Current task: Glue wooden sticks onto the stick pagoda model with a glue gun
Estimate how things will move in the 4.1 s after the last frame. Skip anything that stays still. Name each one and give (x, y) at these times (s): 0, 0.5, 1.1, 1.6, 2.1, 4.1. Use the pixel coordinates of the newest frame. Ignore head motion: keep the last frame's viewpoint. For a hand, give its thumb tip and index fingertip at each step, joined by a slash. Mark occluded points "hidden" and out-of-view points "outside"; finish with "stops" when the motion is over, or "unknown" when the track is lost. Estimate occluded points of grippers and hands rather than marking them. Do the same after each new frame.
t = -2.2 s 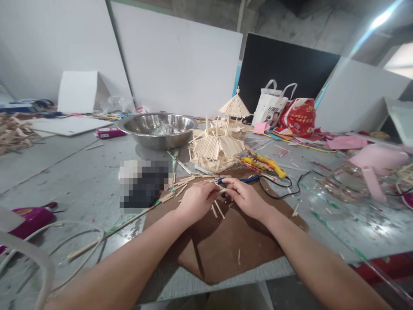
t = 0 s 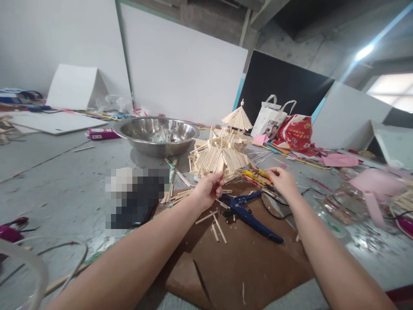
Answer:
yellow hot glue gun: (266, 175) (264, 174) (269, 176) (270, 174) (279, 165) (248, 137)
right hand: (269, 172)/(267, 173) (267, 174)/(267, 174) (270, 180)/(271, 186) (275, 179)/(274, 182) (278, 171)/(278, 176) (251, 161)/(250, 166)

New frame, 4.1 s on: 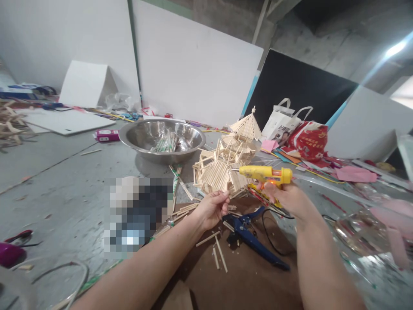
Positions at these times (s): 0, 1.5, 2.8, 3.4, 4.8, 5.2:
yellow hot glue gun: (266, 174) (257, 183) (260, 186) stops
right hand: (263, 184)/(260, 187) (254, 191)/(255, 188) (255, 194)/(259, 193) (254, 191)/(258, 188) (257, 193)/(258, 194) (257, 194)/(256, 193)

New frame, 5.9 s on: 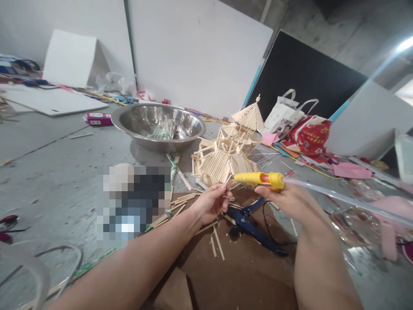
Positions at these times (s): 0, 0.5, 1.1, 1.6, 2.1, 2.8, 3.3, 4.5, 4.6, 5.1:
short wooden stick: (228, 181) (235, 191) (235, 191) (234, 189) (232, 185) (229, 178) stops
left hand: (228, 186)/(228, 189) (232, 198)/(234, 204) (232, 196)/(235, 202) (232, 195)/(234, 200) (232, 191)/(233, 195) (228, 184)/(231, 188) (228, 182)/(231, 187) (229, 184)/(228, 189) (229, 183)/(228, 189) (228, 184)/(231, 187)

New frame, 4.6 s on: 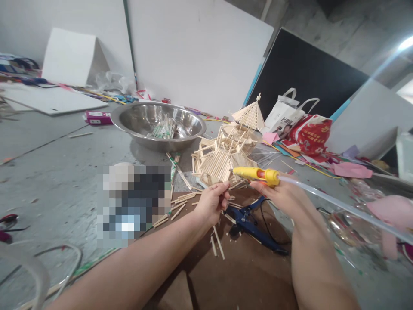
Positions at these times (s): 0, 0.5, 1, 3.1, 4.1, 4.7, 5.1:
yellow hot glue gun: (257, 175) (257, 176) (259, 176) (261, 175) (268, 172) (265, 173) (264, 173)
right hand: (253, 183)/(256, 182) (253, 185)/(256, 184) (254, 184)/(257, 183) (256, 184)/(257, 182) (263, 180)/(261, 176) (260, 182)/(259, 177) (259, 181)/(259, 178)

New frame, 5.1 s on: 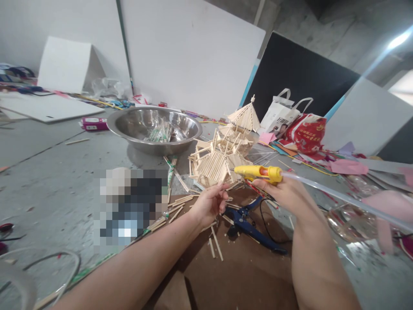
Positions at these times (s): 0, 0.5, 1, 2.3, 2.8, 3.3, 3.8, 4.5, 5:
yellow hot glue gun: (259, 173) (253, 175) (252, 176) hidden (272, 172) (271, 172) (270, 172) (259, 175) (257, 178)
left hand: (223, 185)/(229, 187) (226, 185)/(228, 189) (226, 185)/(226, 190) (180, 217)/(182, 218) (177, 210)/(175, 213) (196, 209)/(206, 205) (208, 202)/(207, 202) (208, 204)/(210, 205) (209, 204)/(211, 205)

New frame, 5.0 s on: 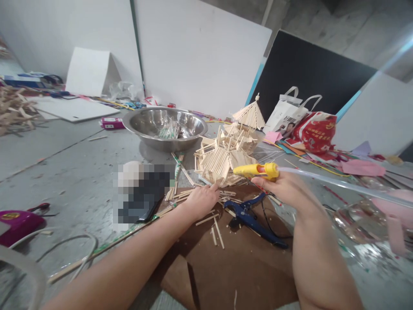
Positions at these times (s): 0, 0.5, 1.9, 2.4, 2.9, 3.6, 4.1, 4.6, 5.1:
yellow hot glue gun: (257, 171) (269, 162) (264, 158) (263, 159) (280, 156) (285, 158) stops
short wooden stick: (219, 186) (227, 175) (228, 173) (228, 174) hidden hidden hidden hidden hidden
left hand: (212, 197)/(215, 198) (231, 191)/(227, 196) (231, 182)/(226, 188) (230, 183)/(225, 188) (194, 189)/(191, 191) (187, 201)/(184, 197) (178, 195)/(180, 196) (190, 190)/(192, 192) (189, 191)/(189, 193)
right hand: (255, 180)/(255, 180) (257, 177)/(257, 173) (248, 169)/(251, 166) (248, 170)/(251, 168) (260, 170)/(264, 164) (265, 170)/(268, 166) stops

